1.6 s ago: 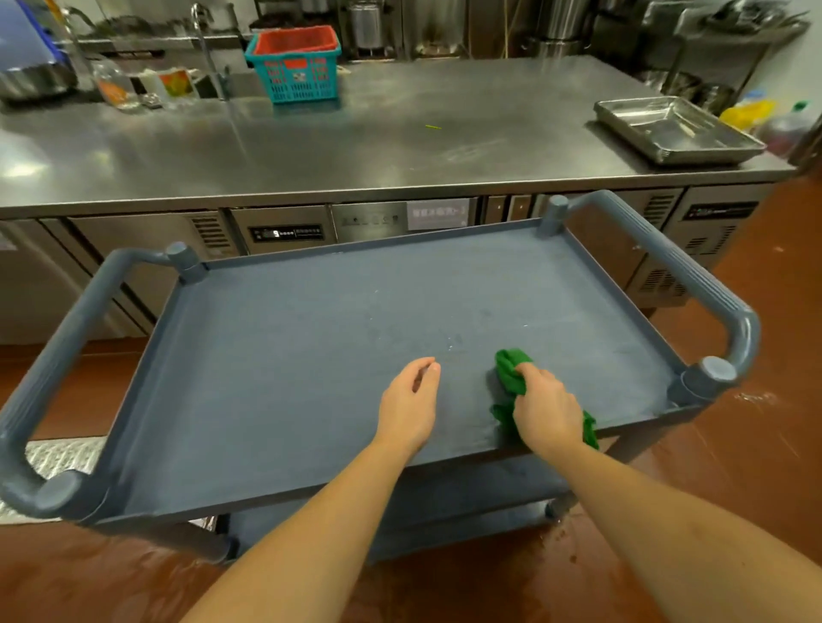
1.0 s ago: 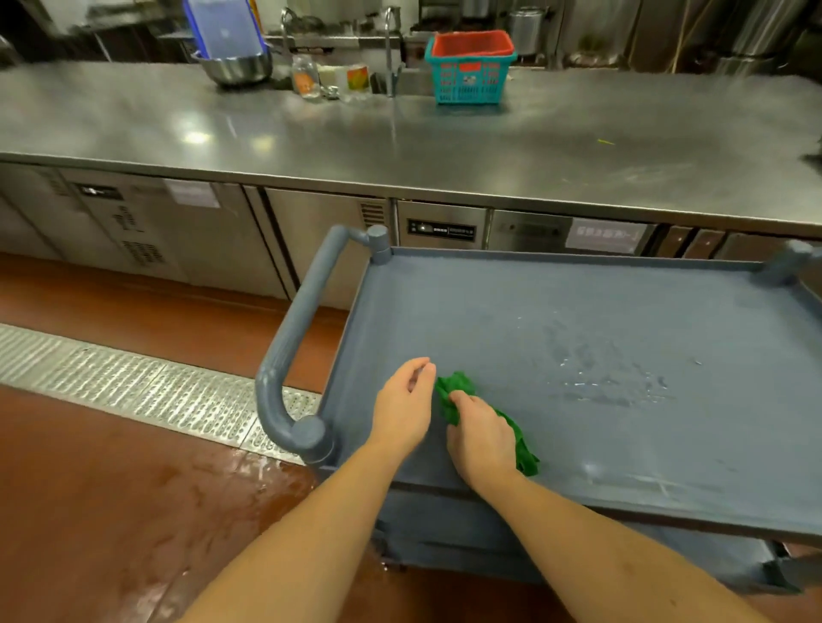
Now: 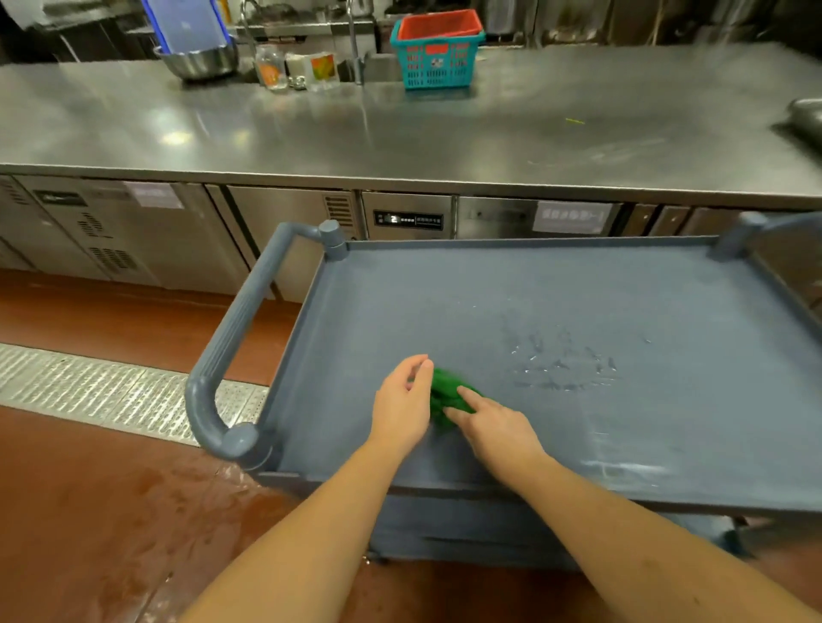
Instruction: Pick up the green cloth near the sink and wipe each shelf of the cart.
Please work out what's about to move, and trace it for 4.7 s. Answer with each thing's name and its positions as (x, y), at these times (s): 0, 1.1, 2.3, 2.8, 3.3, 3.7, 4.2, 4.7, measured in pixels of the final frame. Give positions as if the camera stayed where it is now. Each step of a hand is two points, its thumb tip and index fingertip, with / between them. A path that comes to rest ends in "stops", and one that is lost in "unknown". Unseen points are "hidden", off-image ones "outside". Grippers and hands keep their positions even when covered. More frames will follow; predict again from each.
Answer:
green cloth: (452, 396) (709, 440) (423, 448) (591, 431) (621, 420) (567, 373) (448, 335) (619, 340)
left hand: (426, 362)/(431, 358) (554, 403)/(552, 394) (372, 432)/(383, 419) (582, 453)/(584, 411) (609, 421)/(607, 404) (549, 380)/(564, 348) (418, 324)/(412, 294) (514, 328)/(503, 313)
right hand: (468, 424)/(442, 401) (689, 457)/(685, 424) (437, 474)/(405, 434) (613, 484)/(595, 437) (632, 424)/(622, 404) (584, 373)/(575, 359) (454, 362)/(459, 330) (629, 349)/(632, 335)

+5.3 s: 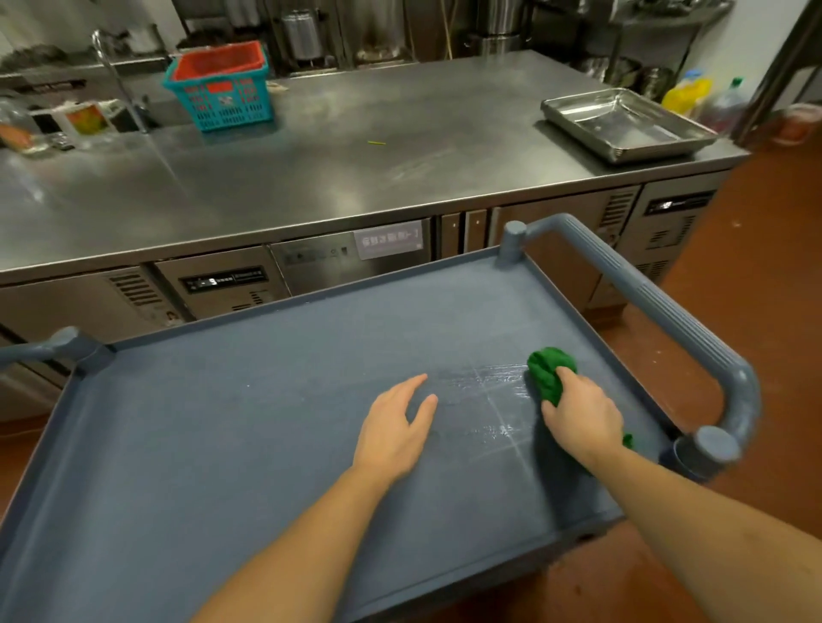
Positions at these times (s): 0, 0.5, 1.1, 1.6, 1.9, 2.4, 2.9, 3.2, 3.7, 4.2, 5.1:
green cloth: (560, 383) (360, 394) (153, 457) (405, 363) (554, 349) (489, 396) (273, 430) (151, 464) (224, 396) (489, 308) (130, 394)
left hand: (430, 395)/(422, 374) (243, 451)/(244, 425) (74, 478)/(81, 453) (297, 408)/(297, 391) (426, 380)/(424, 365) (417, 387)/(416, 376) (190, 436)/(196, 419) (41, 480)/(53, 459) (157, 440)/(163, 424) (351, 357)/(351, 347) (79, 402)/(88, 390)
right hand: (545, 397)/(556, 376) (345, 407)/(357, 390) (177, 475)/(148, 460) (431, 381)/(410, 364) (579, 373)/(558, 350) (484, 439)/(472, 421) (265, 492)/(254, 469) (169, 547)/(144, 514) (254, 400)/(234, 394) (512, 323)/(496, 308) (113, 426)/(107, 406)

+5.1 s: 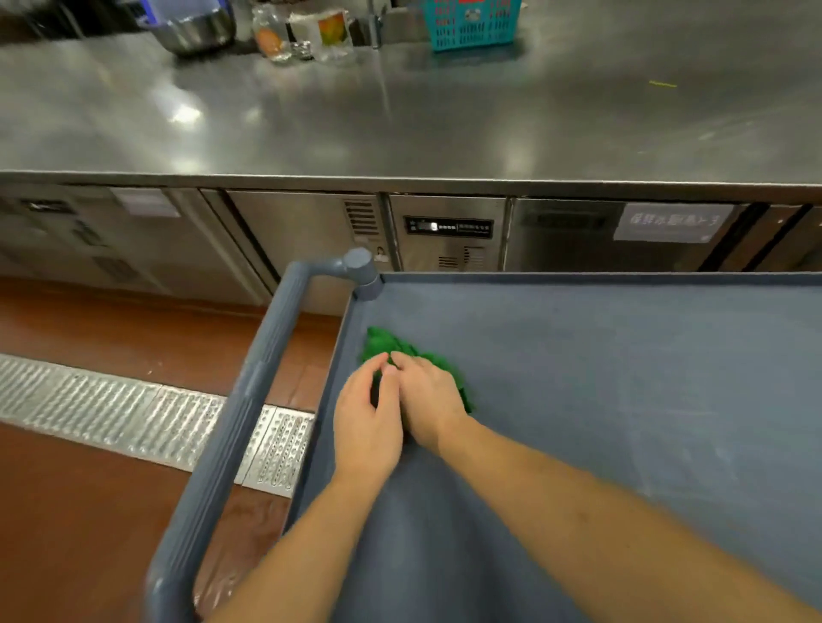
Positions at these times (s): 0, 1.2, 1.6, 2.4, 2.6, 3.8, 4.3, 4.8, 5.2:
green cloth: (408, 357) outside outside (487, 298) (403, 321) outside outside (499, 383) (355, 464)
left hand: (390, 366)/(390, 349) outside outside (386, 361)/(387, 342) (341, 367)/(341, 346) outside (619, 435)/(608, 410) (348, 486)/(349, 451) (312, 497)/(312, 461)
right hand: (392, 389)/(383, 362) outside outside (474, 332)/(466, 313) (395, 364)/(388, 333) outside (814, 455)/(808, 434) (487, 424)/(481, 409) (358, 514)/(322, 471)

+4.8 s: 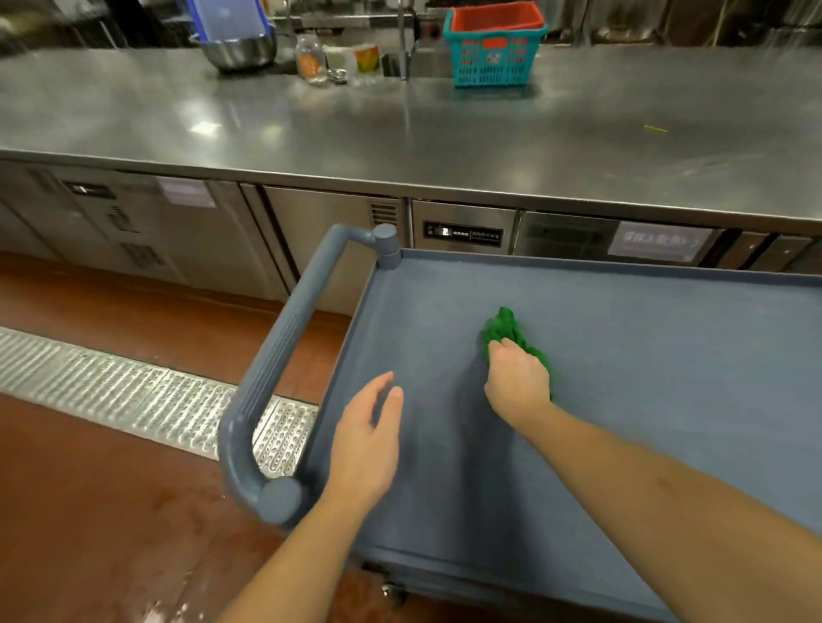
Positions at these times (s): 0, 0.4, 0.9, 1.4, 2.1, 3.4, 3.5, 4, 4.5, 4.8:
green cloth: (511, 338) (390, 389) (665, 453) outside (422, 481) outside outside outside (671, 345) (508, 304)
left hand: (395, 387)/(393, 367) (366, 393)/(364, 371) (650, 448)/(638, 426) outside/(802, 500) (369, 513)/(371, 478) outside outside outside/(808, 465) (546, 341)/(540, 331) (444, 305)/(442, 296)
right hand: (500, 370)/(495, 360) (392, 429)/(362, 395) (721, 496)/(666, 448) outside (402, 531)/(389, 493) outside outside outside (638, 365)/(638, 356) (490, 330)/(486, 318)

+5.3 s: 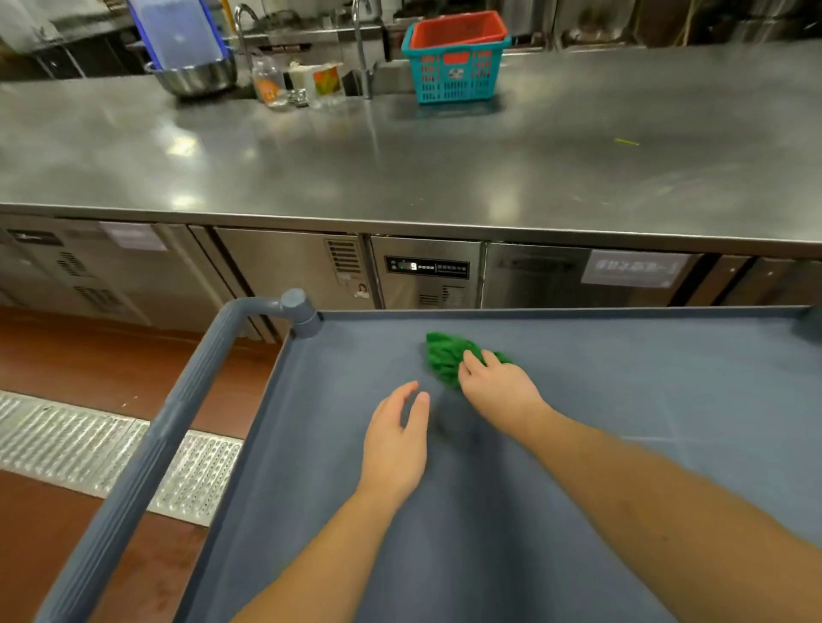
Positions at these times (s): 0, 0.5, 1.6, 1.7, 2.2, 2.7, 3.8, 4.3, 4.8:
green cloth: (459, 358) (788, 365) (550, 458) (491, 483) (366, 598) outside outside outside outside
left hand: (421, 392)/(418, 379) (680, 387)/(663, 372) (491, 481)/(483, 451) (427, 507)/(423, 474) outside/(289, 587) outside outside outside (398, 612)/(397, 578)
right hand: (488, 380)/(464, 350) outside/(807, 389) (555, 507)/(529, 472) (492, 535)/(472, 505) outside/(364, 622) outside outside outside/(471, 612) outside/(392, 618)

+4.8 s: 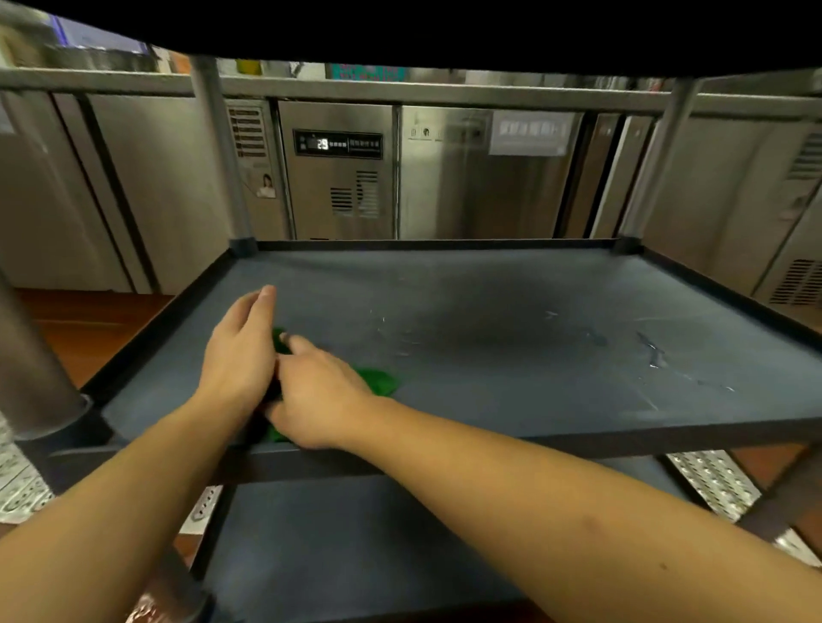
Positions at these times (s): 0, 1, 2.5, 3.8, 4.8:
green cloth: (347, 380) (659, 329) (316, 320) (533, 336) (532, 370)
left hand: (268, 286)/(273, 282) (453, 269)/(454, 269) (251, 266)/(263, 263) (472, 266)/(474, 270) (501, 279)/(498, 272)
right hand: (265, 398)/(262, 361) (684, 348)/(660, 316) (325, 330)/(325, 332) (534, 355)/(517, 330) (556, 386)/(532, 362)

